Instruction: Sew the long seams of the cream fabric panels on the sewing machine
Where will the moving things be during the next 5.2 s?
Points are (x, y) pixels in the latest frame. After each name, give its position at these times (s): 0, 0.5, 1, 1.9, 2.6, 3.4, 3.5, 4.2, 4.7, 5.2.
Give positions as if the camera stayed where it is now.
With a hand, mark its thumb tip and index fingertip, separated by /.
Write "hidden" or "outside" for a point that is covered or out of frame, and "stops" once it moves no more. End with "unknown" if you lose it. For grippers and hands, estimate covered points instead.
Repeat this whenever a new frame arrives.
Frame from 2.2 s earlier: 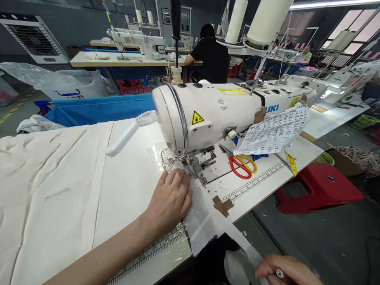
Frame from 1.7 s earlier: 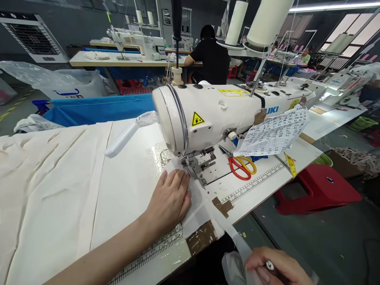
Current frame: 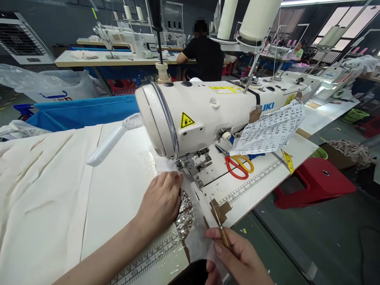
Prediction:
sheer cream fabric panel: (199, 222) (198, 215) (194, 211) (180, 215) (192, 196) (183, 190) (183, 190) (201, 213) (203, 217) (208, 234)
wooden-handled awl: (222, 231) (225, 234) (218, 231) (199, 241) (199, 188) (196, 184) (196, 184) (228, 246) (236, 250) (227, 238)
left hand: (175, 189)/(181, 176) (178, 185)/(182, 171) (181, 191)/(184, 176) (176, 177)/(180, 178) (178, 175)/(179, 174) (177, 173)/(176, 174) (177, 172)/(175, 174) (176, 184)/(186, 178) (177, 191)/(187, 178) (175, 188)/(184, 174)
right hand: (214, 239)/(205, 236) (219, 235)/(207, 236) (212, 233)/(202, 234) (193, 253)/(176, 251) (201, 196)/(196, 187) (195, 194)/(190, 186) (195, 194)/(190, 185) (229, 249)/(220, 248) (237, 254)/(225, 252) (224, 248)/(211, 245)

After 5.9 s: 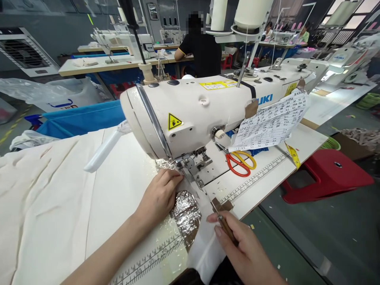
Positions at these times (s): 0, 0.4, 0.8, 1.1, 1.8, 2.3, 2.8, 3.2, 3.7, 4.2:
sheer cream fabric panel: (207, 236) (199, 229) (196, 222) (194, 220) (173, 234) (182, 201) (180, 196) (180, 197) (179, 198) (186, 216)
wooden-handled awl: (223, 222) (215, 208) (209, 200) (205, 197) (181, 218) (199, 205) (196, 185) (195, 183) (195, 183) (203, 213)
left hand: (174, 182)/(185, 177) (171, 182)/(184, 176) (171, 182)/(183, 174) (174, 184)/(184, 179) (178, 179)/(182, 178) (176, 173)/(178, 174) (176, 173)/(177, 173) (176, 174)/(177, 174) (174, 174)/(175, 174) (174, 181)/(185, 177)
right hand: (217, 227)/(208, 222) (210, 214)/(201, 212) (206, 204)/(198, 201) (203, 199)/(196, 201) (184, 226)/(168, 216) (200, 212)/(193, 200) (197, 196)/(191, 188) (195, 194)/(190, 186) (195, 193)/(190, 186) (208, 218)/(199, 210)

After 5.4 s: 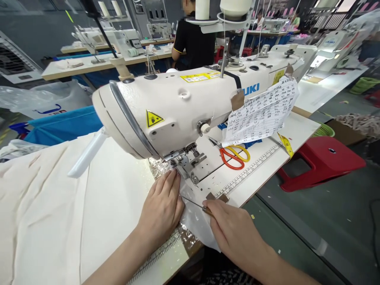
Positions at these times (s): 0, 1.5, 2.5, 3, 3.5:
sheer cream fabric panel: (196, 218) (188, 205) (165, 171) (161, 170) (154, 168)
wooden-handled awl: (206, 210) (200, 203) (219, 198) (220, 198) (212, 207)
right hand: (215, 214)/(202, 211) (201, 208)/(193, 211) (216, 198)/(212, 203) (214, 201)/(209, 194) (206, 208)/(197, 204)

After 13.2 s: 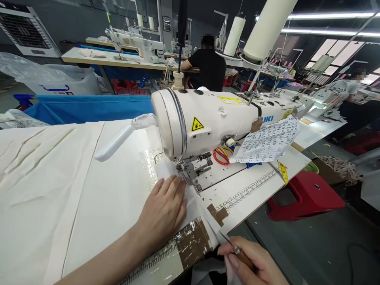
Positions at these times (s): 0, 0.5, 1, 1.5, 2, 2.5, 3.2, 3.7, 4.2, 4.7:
sheer cream fabric panel: (197, 207) (200, 210) (202, 221) (192, 217) (202, 225) (197, 217) (193, 209) (186, 206) (179, 203) (186, 200)
wooden-handled awl: hidden (223, 235) (215, 220) (212, 233) (231, 245) (220, 241) (210, 229) (205, 213) (200, 199) (196, 187)
left hand: (185, 198)/(186, 182) (186, 197)/(186, 182) (175, 189)/(181, 177) (174, 186)/(180, 176) (176, 187)/(181, 176) (173, 185)/(180, 174) (178, 195)/(188, 183) unknown

